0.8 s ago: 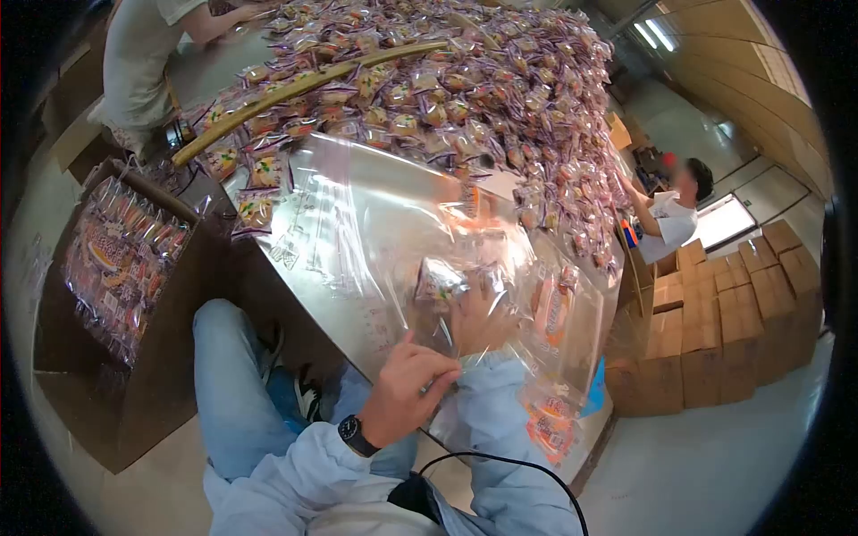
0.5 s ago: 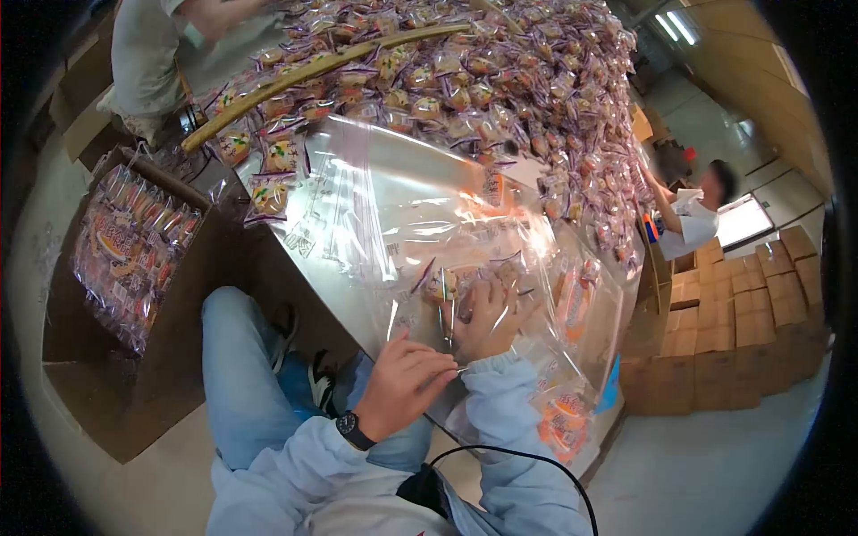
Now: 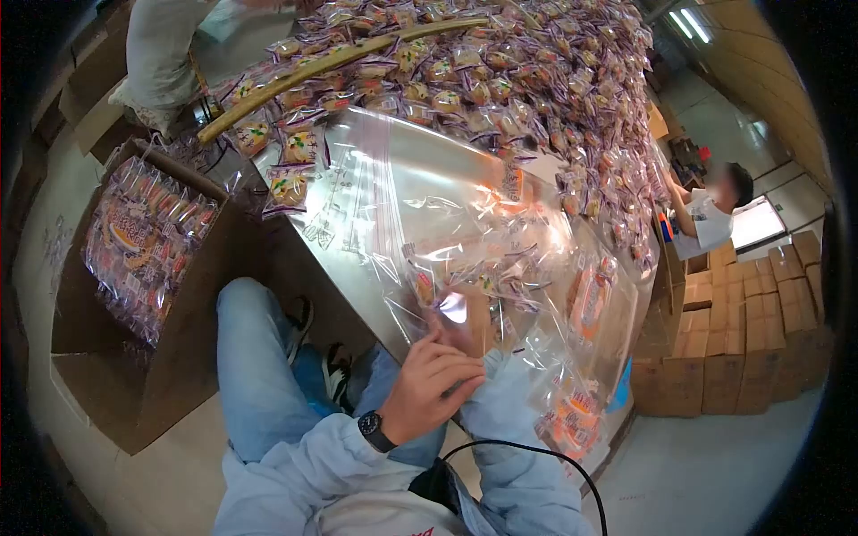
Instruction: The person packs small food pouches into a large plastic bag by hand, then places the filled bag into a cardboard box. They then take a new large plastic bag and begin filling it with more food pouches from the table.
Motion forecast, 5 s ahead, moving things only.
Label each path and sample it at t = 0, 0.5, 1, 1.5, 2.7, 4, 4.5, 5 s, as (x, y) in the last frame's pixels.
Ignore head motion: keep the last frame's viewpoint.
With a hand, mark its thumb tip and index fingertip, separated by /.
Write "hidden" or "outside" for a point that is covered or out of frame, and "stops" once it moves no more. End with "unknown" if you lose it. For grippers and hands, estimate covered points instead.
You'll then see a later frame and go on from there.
large clear plastic bag: (472, 281) (466, 290) (461, 309) (452, 288) (443, 279) (429, 277) (429, 282) (430, 284)
purple-edged snack pouch: (426, 284) (415, 267) (416, 284) (399, 257) (364, 245) (354, 243) stops
purple-edged snack pouch: hidden (473, 293) (473, 293) (473, 293) (459, 295) (386, 248) (382, 236) (382, 236)
left hand: (476, 384)/(479, 372) (481, 398)/(485, 386) (395, 309)/(354, 262) (413, 322)/(358, 256) (388, 321)/(373, 276) (374, 319)/(362, 274) stops
right hand: (425, 304)/(449, 287) (406, 275)/(431, 258) (416, 303)/(422, 270) (378, 275)/(397, 247) (443, 309)/(471, 277) (386, 266)/(394, 237) (428, 303)/(442, 259) (453, 287)/(462, 261)

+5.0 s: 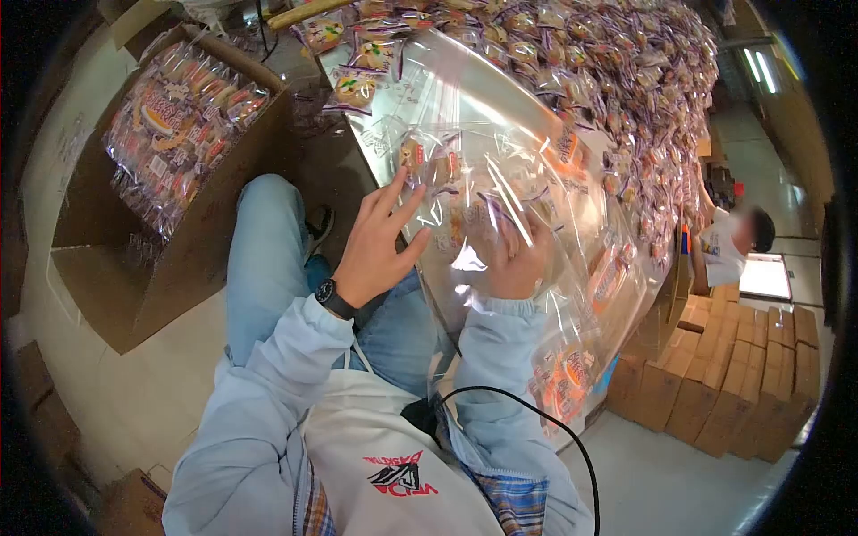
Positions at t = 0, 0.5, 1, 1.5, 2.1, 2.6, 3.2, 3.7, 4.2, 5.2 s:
purple-edged snack pouch: (499, 218) (484, 202) (463, 194) (466, 154) (470, 153) (483, 164) (475, 165) stops
purple-edged snack pouch: (527, 273) (527, 273) (527, 273) (527, 273) (527, 273) (527, 273) (527, 273) (527, 273) (510, 247) (496, 181)
left hand: (423, 233)/(423, 188) (420, 236)/(420, 189) (416, 224)/(406, 174) (423, 197)/(415, 173) (413, 200)/(409, 179) (419, 216)/(419, 193) (415, 215)/(412, 182) (416, 215)/(409, 182) (404, 213)/(402, 181) (418, 218)/(413, 180)
right hand: (500, 224)/(516, 201) (466, 188)/(487, 169) (443, 196)/(474, 161) (458, 167)/(464, 140) (457, 173)/(469, 155) (474, 189)/(500, 175) (458, 177)/(482, 155) (464, 179)/(486, 162) (494, 249)/(524, 219) (493, 203)/(522, 186)

